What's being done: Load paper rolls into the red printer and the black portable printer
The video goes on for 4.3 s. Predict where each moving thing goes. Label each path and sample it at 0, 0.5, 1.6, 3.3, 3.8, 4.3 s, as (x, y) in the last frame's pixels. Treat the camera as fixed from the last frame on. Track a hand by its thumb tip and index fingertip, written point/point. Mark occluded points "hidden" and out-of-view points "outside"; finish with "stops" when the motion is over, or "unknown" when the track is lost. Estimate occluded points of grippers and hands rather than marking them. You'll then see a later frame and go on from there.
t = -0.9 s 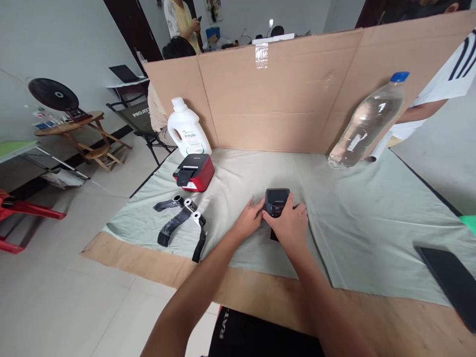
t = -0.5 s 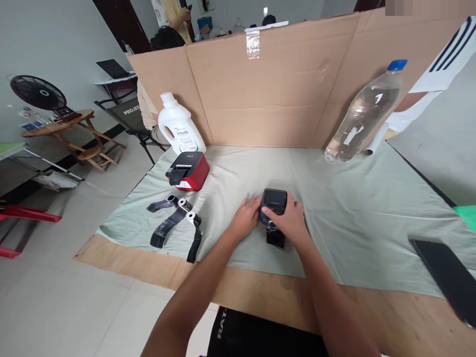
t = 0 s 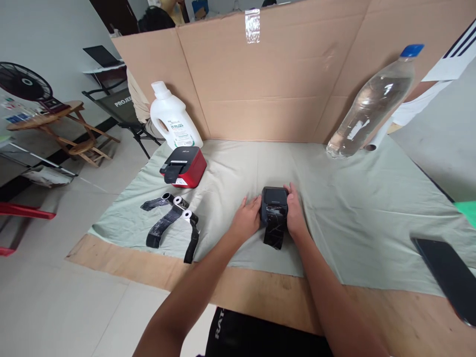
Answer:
black portable printer: (274, 205) (274, 204) (274, 201) (276, 201) (276, 201) (263, 208)
white paper roll with dark strip: (190, 219) (190, 219) (190, 219) (190, 219) (193, 216) (274, 191)
left hand: (255, 213)/(264, 197) (251, 215)/(263, 199) (256, 202)/(263, 182) (265, 209)/(262, 186) (261, 205)/(264, 188) (260, 202)/(248, 179)
right hand: (289, 194)/(289, 182) (289, 195)/(292, 181) (288, 193)/(290, 181) (189, 174)/(191, 172) (191, 215)/(189, 211) (268, 177)/(268, 177)

